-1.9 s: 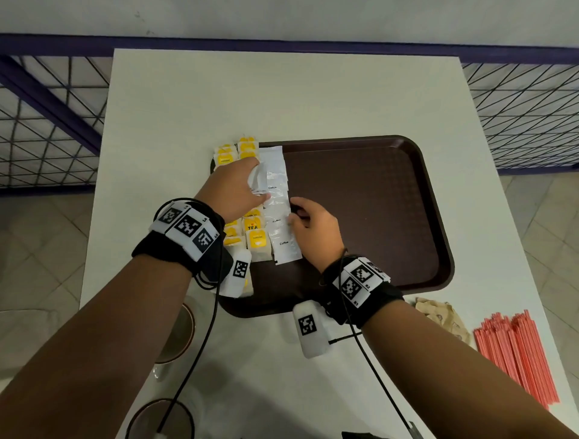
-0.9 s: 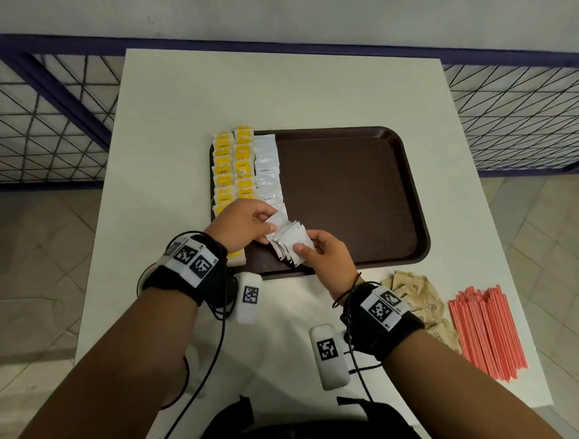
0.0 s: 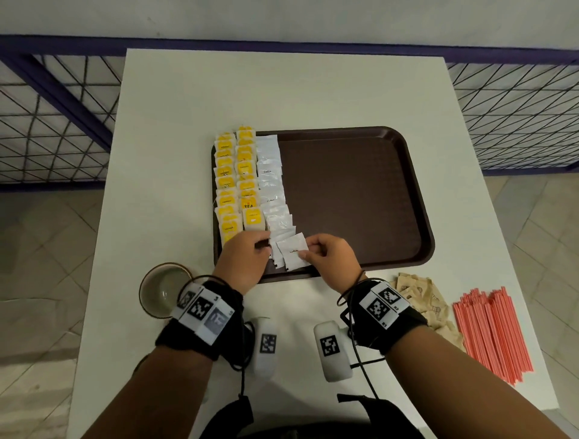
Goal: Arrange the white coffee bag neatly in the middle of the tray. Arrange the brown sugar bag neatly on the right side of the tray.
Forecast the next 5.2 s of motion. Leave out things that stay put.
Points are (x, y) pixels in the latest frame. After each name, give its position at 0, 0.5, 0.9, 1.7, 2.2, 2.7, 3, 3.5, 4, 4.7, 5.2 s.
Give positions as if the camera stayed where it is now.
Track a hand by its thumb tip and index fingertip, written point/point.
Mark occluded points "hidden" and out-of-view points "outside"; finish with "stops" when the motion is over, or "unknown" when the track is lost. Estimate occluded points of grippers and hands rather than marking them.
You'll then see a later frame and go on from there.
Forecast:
large bunch of brown sugar packets: (422, 298) (422, 298) (422, 298) (422, 298) (422, 298) (422, 298) (422, 298) (422, 298) (422, 298) (422, 298) (408, 301)
left hand: (267, 245)/(270, 231) (271, 253)/(267, 236) (270, 255)/(267, 237) (268, 254)/(268, 234) (268, 254)/(269, 236) (272, 256)/(272, 259) (274, 258)/(268, 252) (281, 255)/(270, 239) (280, 255)/(271, 239) (294, 307)/(298, 301) (384, 321)/(375, 293)
right hand: (298, 252)/(300, 247) (294, 257)/(298, 235) (292, 256)/(296, 240) (301, 244)/(295, 230) (303, 250)/(296, 238) (306, 253)/(295, 242) (309, 256)/(297, 246) (306, 243)/(296, 223) (303, 242)/(295, 224) (425, 296)/(418, 283) (408, 312)/(425, 267)

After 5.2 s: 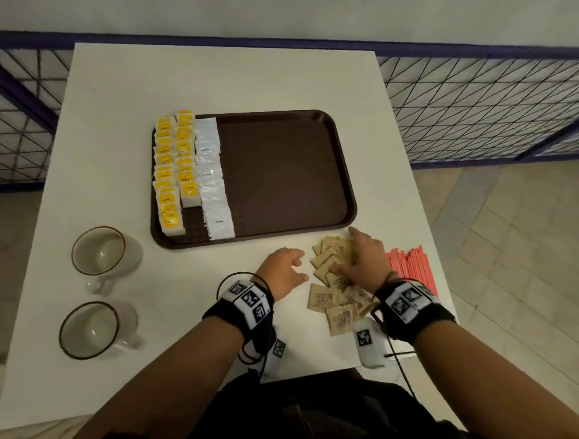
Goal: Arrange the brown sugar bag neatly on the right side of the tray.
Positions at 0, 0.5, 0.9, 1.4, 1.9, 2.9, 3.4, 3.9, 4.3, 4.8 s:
large bunch of brown sugar packets: (335, 261) (309, 255) (295, 212) (287, 227) (290, 225) (249, 215) (245, 212) (239, 231) (240, 228) (233, 227)
left hand: (308, 276)/(303, 254) (294, 268)/(293, 256) (299, 239)/(294, 226) (281, 217)/(281, 202) (247, 217)/(265, 215) (192, 195)/(231, 193) (207, 202)/(221, 182) (223, 224)/(243, 212) (217, 227)/(221, 205) (240, 230)/(240, 213)
right hand: (331, 268)/(350, 230) (312, 261)/(305, 239) (294, 213)/(293, 205) (292, 220)/(284, 216) (308, 221)/(297, 212) (265, 217)/(261, 205) (251, 218)/(250, 206) (244, 230)/(243, 217) (258, 216)/(257, 208) (233, 216)/(234, 206)

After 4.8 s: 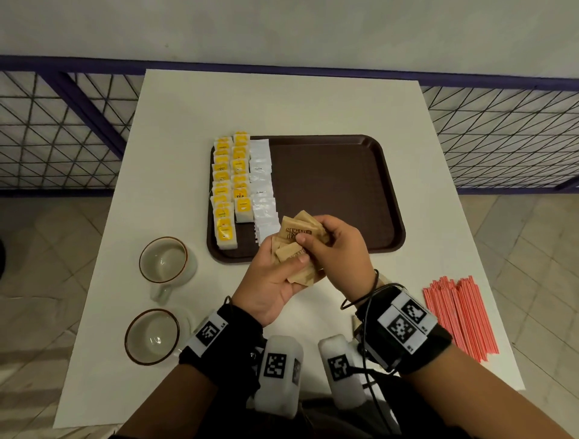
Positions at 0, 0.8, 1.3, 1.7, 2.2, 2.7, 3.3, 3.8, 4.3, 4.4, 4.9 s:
large bunch of brown sugar packets: (299, 246) (282, 257) (285, 254) (278, 269) (286, 273) (282, 285) (262, 287) (279, 289) (289, 275) (289, 267) (268, 177)
small bunch of brown sugar packets: hidden hidden hidden (379, 282) (379, 282) (379, 282) (377, 285) (372, 281) (335, 266) (323, 261) (300, 176)
left hand: (307, 249)/(305, 233) (267, 229)/(283, 228) (252, 221)/(298, 217) (256, 223)/(305, 231) (273, 246)/(292, 228) (279, 258)/(288, 234) (277, 277)/(284, 257) (293, 273)/(294, 260) (310, 278)/(310, 269) (309, 272)/(306, 267) (282, 177)/(282, 179)
right hand: (300, 235)/(301, 226) (282, 267)/(280, 247) (284, 273)/(279, 220) (269, 285)/(262, 245) (270, 288)/(277, 256) (277, 294)/(282, 263) (384, 306)/(372, 279) (375, 294)/(372, 289) (342, 263)/(340, 263) (328, 260)/(327, 258) (306, 182)/(306, 175)

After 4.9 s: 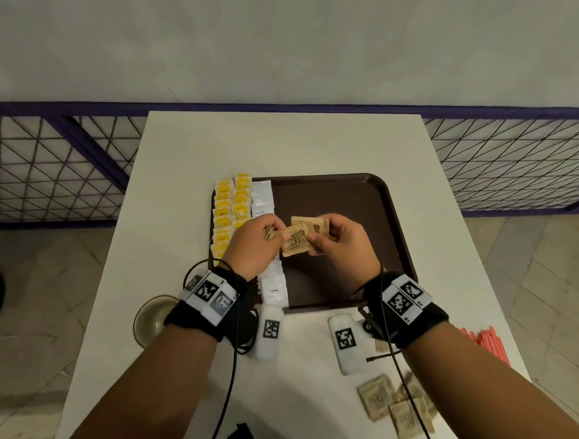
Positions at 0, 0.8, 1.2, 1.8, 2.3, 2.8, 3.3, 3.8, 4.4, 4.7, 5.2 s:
large bunch of brown sugar packets: (271, 233) hidden hidden (264, 161) (297, 204) (294, 207) (292, 217) (293, 221) (290, 224) stops
small bunch of brown sugar packets: (304, 235) (288, 188) (285, 188) (283, 182) (285, 173) (285, 173) (285, 173) (285, 173) (286, 176) stops
left hand: (286, 232)/(285, 235) (282, 174)/(280, 178) (275, 172)/(275, 176) (279, 155)/(282, 148) (286, 189)/(291, 186) (276, 184)/(283, 188) (279, 195)/(286, 198) (276, 200)/(283, 199) (279, 181)/(280, 183) (278, 181)/(280, 185) (279, 184)/(278, 187)
right hand: (311, 237)/(310, 229) (301, 194)/(299, 197) (298, 195)/(299, 197) (298, 183)/(300, 180) (300, 202)/(299, 196) (297, 206)/(303, 204) (305, 219)/(307, 218) (305, 229)/(310, 224) (305, 215)/(306, 216) (306, 209)/(302, 207) (305, 200)/(301, 196)

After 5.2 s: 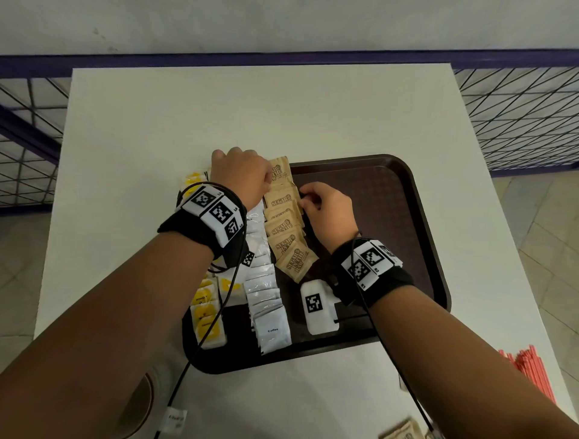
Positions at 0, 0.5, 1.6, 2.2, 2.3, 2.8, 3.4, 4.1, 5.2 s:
left hand: (270, 177)/(269, 181) (270, 177)/(268, 181) (262, 182)/(263, 190) (260, 178)/(262, 185) (263, 177)/(263, 185) (273, 198)/(270, 201) (282, 201)/(275, 206) (280, 205)/(274, 212) (279, 199)/(275, 209)
right hand: (306, 198)/(300, 192) (309, 203)/(299, 200) (310, 209)/(300, 208) (310, 207)/(302, 205) (309, 207)/(304, 205) (297, 211)/(298, 208) (300, 221)/(307, 214) (310, 238)/(311, 234) (305, 233)/(308, 232)

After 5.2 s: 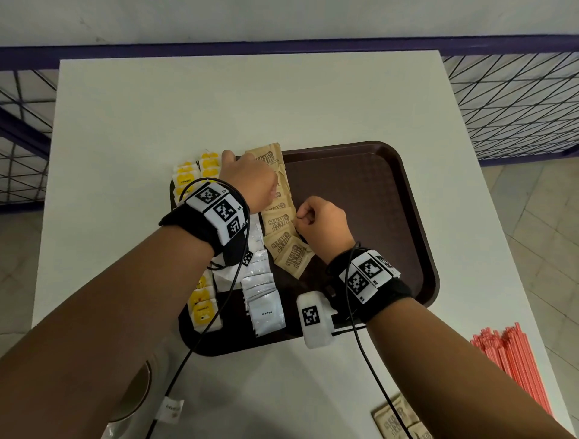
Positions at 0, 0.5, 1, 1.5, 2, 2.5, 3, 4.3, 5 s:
left hand: (271, 187)/(266, 197) (268, 185)/(264, 195) (268, 189)/(268, 195) (272, 203)/(268, 209) (280, 219)/(271, 213) (277, 215)/(271, 213) (273, 218)/(268, 225) (274, 229)/(270, 229) (244, 143)/(248, 135)
right hand: (297, 220)/(299, 218) (296, 219)/(298, 217) (288, 221)/(302, 231) (296, 224)/(302, 235) (300, 250)/(312, 252) (304, 247)/(304, 256) (311, 241)/(309, 252) (309, 244)/(302, 242) (295, 198)/(285, 187)

